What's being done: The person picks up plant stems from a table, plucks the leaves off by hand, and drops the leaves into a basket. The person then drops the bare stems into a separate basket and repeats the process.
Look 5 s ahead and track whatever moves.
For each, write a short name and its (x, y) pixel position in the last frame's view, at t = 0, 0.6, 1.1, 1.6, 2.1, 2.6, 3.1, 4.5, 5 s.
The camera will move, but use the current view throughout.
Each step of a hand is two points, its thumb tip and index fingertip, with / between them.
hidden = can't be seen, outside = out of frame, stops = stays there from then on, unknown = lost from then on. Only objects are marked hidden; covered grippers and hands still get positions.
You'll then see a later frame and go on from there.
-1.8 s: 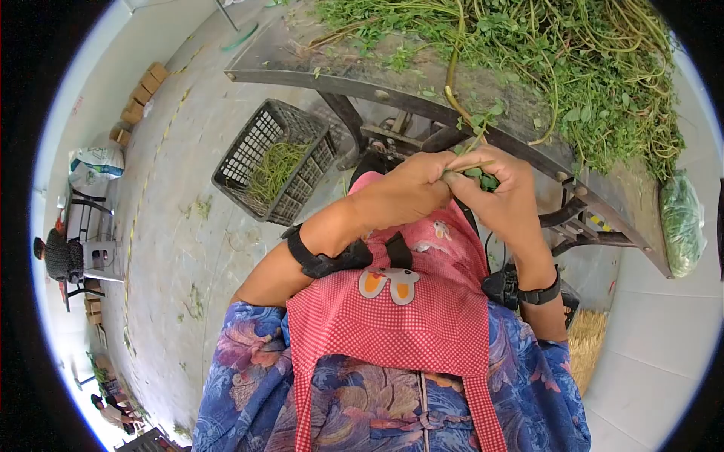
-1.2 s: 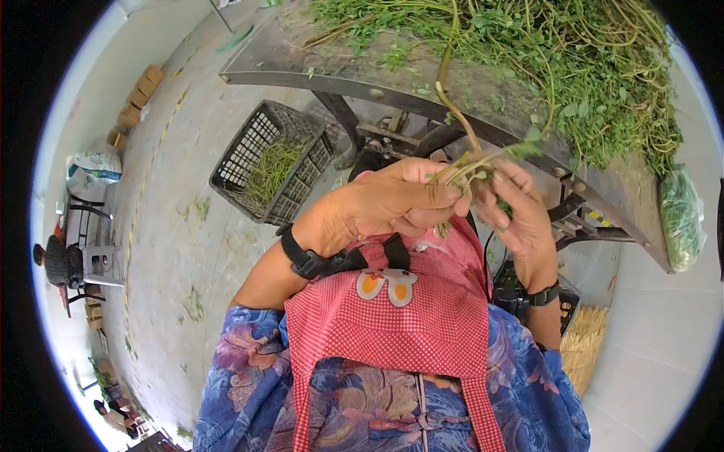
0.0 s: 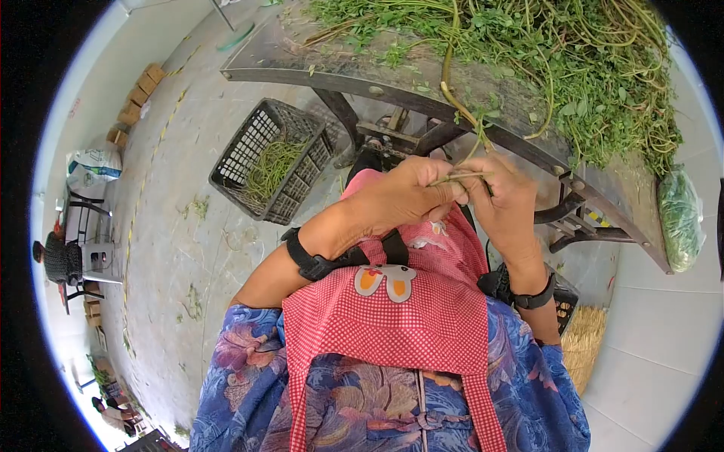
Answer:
handful of green leaves: (488, 186) (489, 185) (532, 182) (498, 188) (517, 208) (496, 182) hidden hidden hidden
left hand: (470, 191)/(466, 203) (468, 191)/(468, 200) (463, 186)/(465, 200) (460, 184)/(466, 194) (463, 185)/(460, 193) (455, 193)/(465, 197) (443, 184)/(438, 200) (247, 139)/(246, 143) (249, 117)/(247, 116)
right hand: (464, 174)/(466, 163) (469, 178)/(467, 166) (530, 160)/(519, 156) (476, 182)/(465, 169) (512, 174)/(500, 173) (474, 174)/(473, 168) (584, 275)/(594, 271) (561, 143)/(553, 137) (565, 107)/(568, 112)

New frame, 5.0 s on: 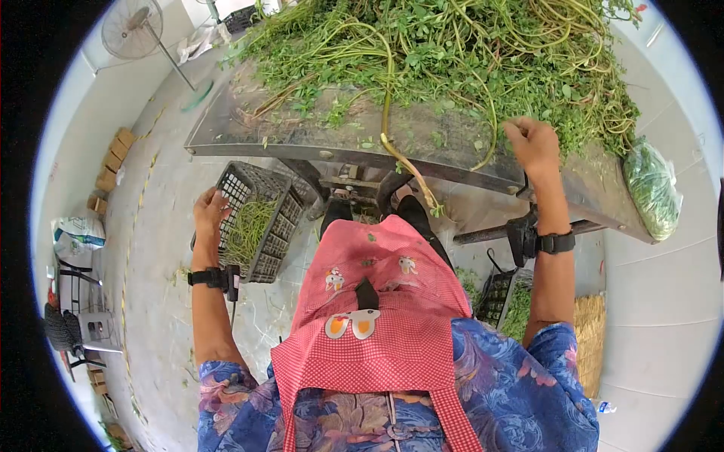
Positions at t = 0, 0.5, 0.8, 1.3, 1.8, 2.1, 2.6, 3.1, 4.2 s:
long curved plant stem: (491, 107) (477, 95) (378, 146) (368, 181) (392, 193) (401, 198) (406, 191) (389, 191) (398, 204)
left hand: (218, 191)/(216, 188) (303, 159)/(316, 156) (388, 187)/(405, 177) (378, 205)/(387, 211) (389, 221)/(392, 227) (395, 225)/(393, 221) (389, 225)/(390, 226) (393, 220)/(398, 224) (380, 231)/(378, 229)
right hand: (506, 127)/(510, 130) (484, 125)/(487, 131) (404, 190)/(404, 194) (404, 209)/(405, 190) (402, 223)/(404, 209) (398, 232)/(400, 213) (414, 231)/(415, 223) (434, 218)/(421, 224) (438, 197)/(424, 187)

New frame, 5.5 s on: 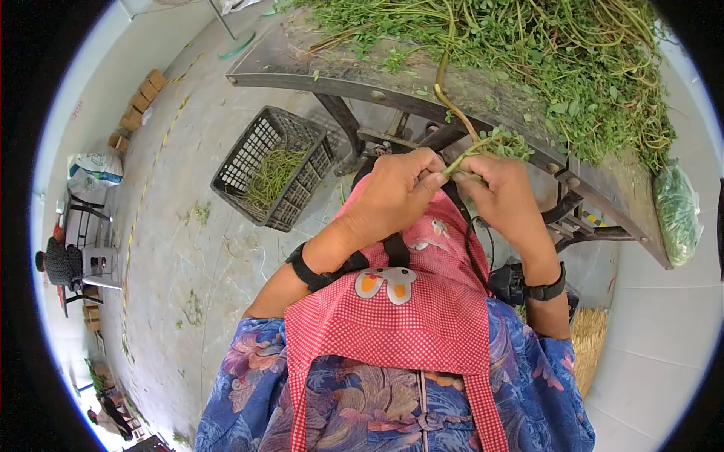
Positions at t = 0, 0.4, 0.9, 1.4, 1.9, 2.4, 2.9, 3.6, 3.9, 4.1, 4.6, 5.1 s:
long curved plant stem: (455, 165) (446, 147) (454, 140) (468, 149) (440, 88) (462, 122) (463, 118) (468, 130) (479, 144) (467, 133) (442, 128) (451, 153)
handful of green leaves: (477, 183) (530, 217) (506, 193) (502, 175) (542, 182) (523, 141) (497, 146) (511, 191) (513, 166) hidden hidden hidden
left hand: (444, 180)/(441, 180) (428, 161)/(432, 170) (431, 153)/(443, 161) (459, 164)/(460, 176) (426, 106)/(438, 125) (454, 134)/(461, 136) (460, 132)/(463, 143) (454, 147)/(455, 157) (469, 156)/(461, 157) (456, 146)/(452, 148) (422, 143)/(430, 148) (433, 161)/(442, 149)
right hand: (462, 178)/(463, 170) (520, 226)/(502, 224) (505, 151)/(491, 139) (475, 158)/(467, 156) (551, 141)/(534, 152) (502, 120)/(498, 112) (483, 124)/(486, 114) (497, 129)/(483, 125) (489, 150)/(484, 153) (533, 176)/(535, 177) (578, 245)/(583, 239) (502, 161)/(503, 132)

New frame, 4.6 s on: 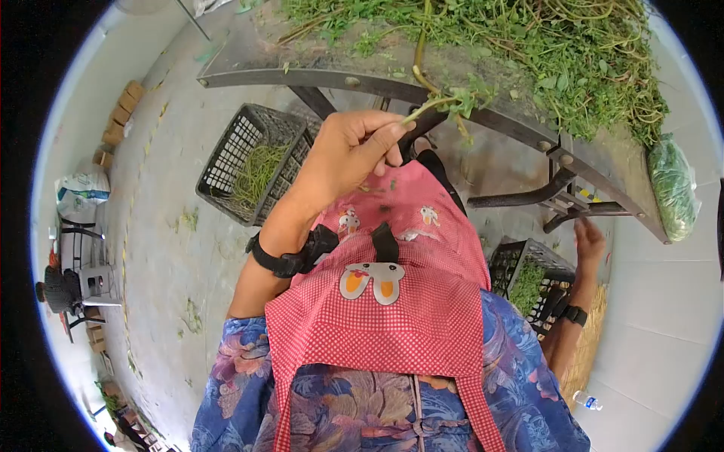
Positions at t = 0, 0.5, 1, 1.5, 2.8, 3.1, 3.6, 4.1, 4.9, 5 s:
long curved plant stem: (421, 111) (432, 138) (442, 156) (448, 162) (347, 176) (331, 168) (324, 164) (333, 148) (307, 126) (234, 98)
handful of green leaves: hidden hidden hidden hidden (563, 119) (552, 154) (490, 190) (433, 205) (426, 190) hidden
left hand: (400, 130)/(410, 133) (413, 149)/(422, 135) (416, 158)/(427, 145) (431, 171)/(435, 160) (334, 83)/(359, 85) (298, 78)/(326, 76) (282, 79)/(310, 72) (273, 62)/(300, 55) (229, 58)/(252, 45) (156, 64)/(177, 44)
right hand: (574, 224)/(579, 217) (490, 144)/(489, 111) (478, 145)/(467, 138) (495, 114)/(496, 109) (589, 106)/(572, 97) (563, 127)/(550, 127) (483, 175)/(469, 167) (416, 218)/(412, 209) (404, 199)/(388, 197) (413, 184)/(397, 180)

